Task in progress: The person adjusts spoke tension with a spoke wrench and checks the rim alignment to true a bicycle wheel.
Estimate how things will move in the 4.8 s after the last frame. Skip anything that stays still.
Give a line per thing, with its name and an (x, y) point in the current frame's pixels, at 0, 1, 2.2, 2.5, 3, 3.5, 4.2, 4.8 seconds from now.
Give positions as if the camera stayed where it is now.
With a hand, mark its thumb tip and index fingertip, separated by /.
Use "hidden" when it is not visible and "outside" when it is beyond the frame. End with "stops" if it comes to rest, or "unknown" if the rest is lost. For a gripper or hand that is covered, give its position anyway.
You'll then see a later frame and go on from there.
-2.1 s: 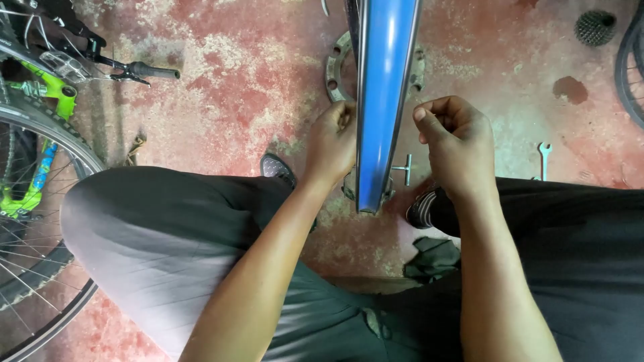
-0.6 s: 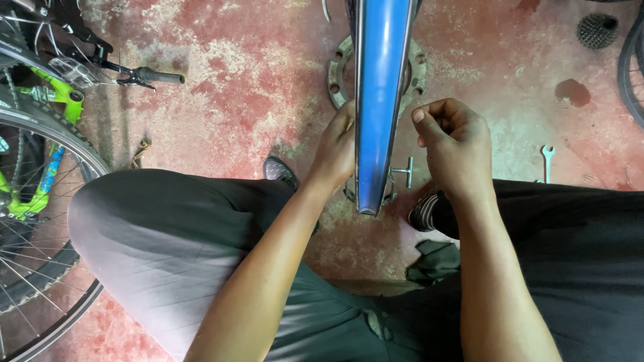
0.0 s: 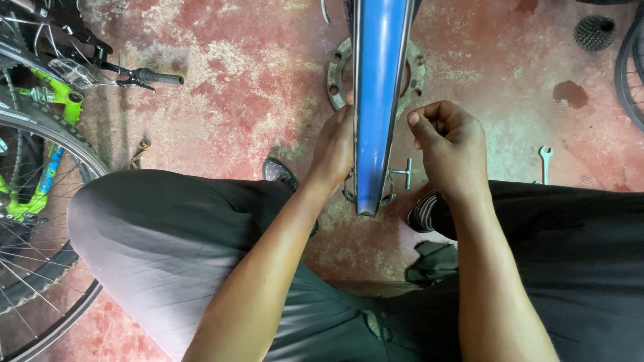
left hand: (352, 106)/(374, 127) (359, 111)/(359, 103) (362, 110)/(367, 102) (363, 108)/(369, 97) (352, 99)/(356, 91) (359, 110)/(368, 98) (362, 112)/(365, 99) (371, 118)/(373, 100)

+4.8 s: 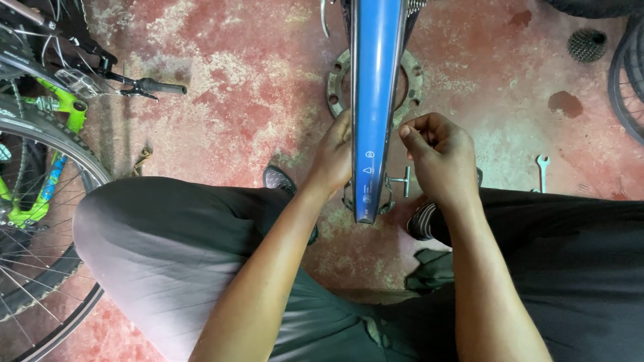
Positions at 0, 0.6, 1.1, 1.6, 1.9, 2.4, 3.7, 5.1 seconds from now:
left hand: (369, 127)/(371, 109) (363, 115)/(369, 105) (354, 112)/(362, 118) (350, 107)/(367, 121) (349, 96)/(373, 127) (352, 97)/(363, 113) (351, 104)/(357, 118) (351, 103)/(371, 103)

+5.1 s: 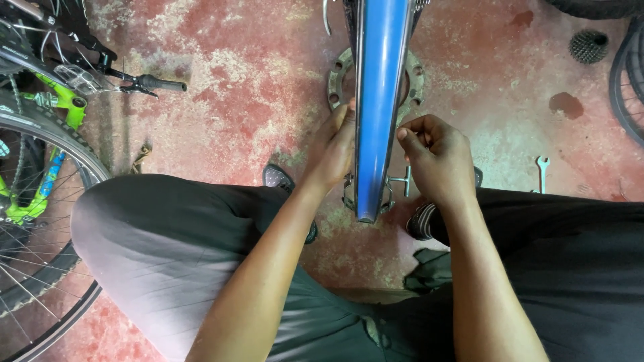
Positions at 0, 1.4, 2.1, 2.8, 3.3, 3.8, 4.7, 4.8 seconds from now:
left hand: (354, 101)/(373, 102) (354, 97)/(366, 118) (351, 102)/(362, 121) (358, 104)/(367, 136) (361, 109)/(367, 120) (357, 123)/(357, 129) (354, 117)/(359, 121) (354, 126)/(360, 117)

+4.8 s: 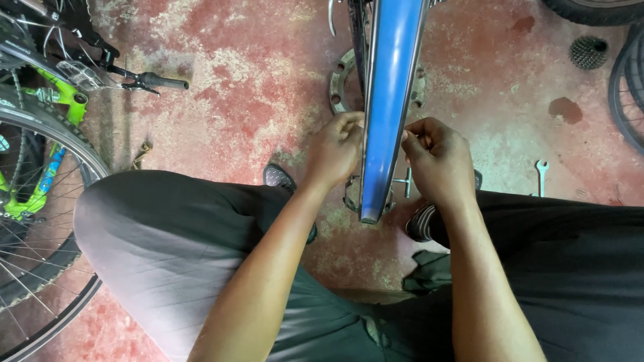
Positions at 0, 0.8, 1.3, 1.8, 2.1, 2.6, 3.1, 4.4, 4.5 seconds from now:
left hand: (358, 127)/(364, 119) (369, 124)/(363, 112) (369, 132)/(370, 109) (366, 132)/(372, 108) (367, 131)/(374, 110) (359, 98)/(371, 123) (358, 110)/(366, 116) (380, 139)/(373, 118) (375, 136)/(372, 121)

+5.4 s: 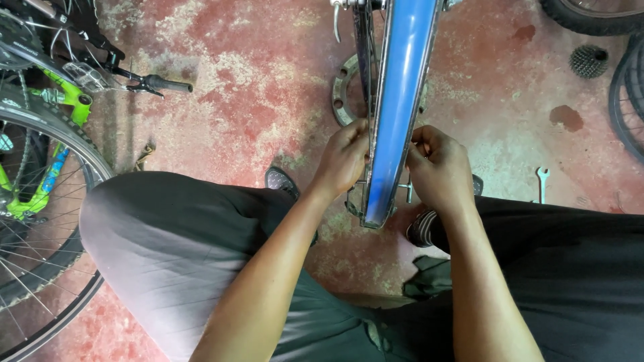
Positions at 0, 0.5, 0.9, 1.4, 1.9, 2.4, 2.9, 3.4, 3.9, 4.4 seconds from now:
left hand: (374, 125)/(380, 143) (361, 125)/(363, 125) (368, 123)/(360, 118) (368, 129)/(373, 120) (374, 122)/(378, 116) (358, 112)/(369, 127) (362, 127)/(363, 122) (372, 121)/(362, 112) (372, 117)/(380, 116) (371, 118)/(378, 121)

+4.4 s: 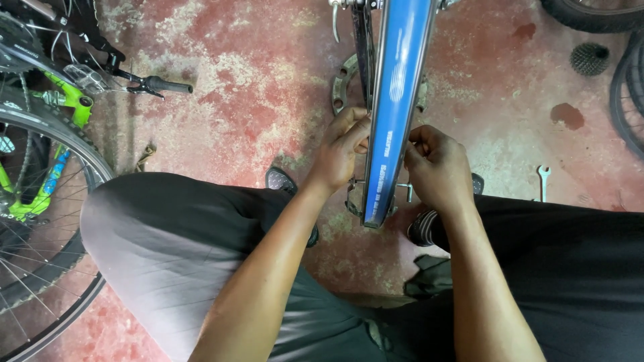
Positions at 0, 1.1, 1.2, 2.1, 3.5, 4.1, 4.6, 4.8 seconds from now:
bicycle wheel with blue rim tape: (394, 109) (390, 109) (390, 110) (392, 110) (383, 110) (379, 111) (379, 111) (385, 111)
left hand: (371, 118)/(379, 120) (366, 121)/(369, 120) (366, 120)/(375, 117) (370, 116)/(377, 113) (365, 100)/(380, 110) (350, 98)/(381, 90) (370, 113)/(367, 103) (372, 108)/(373, 108)

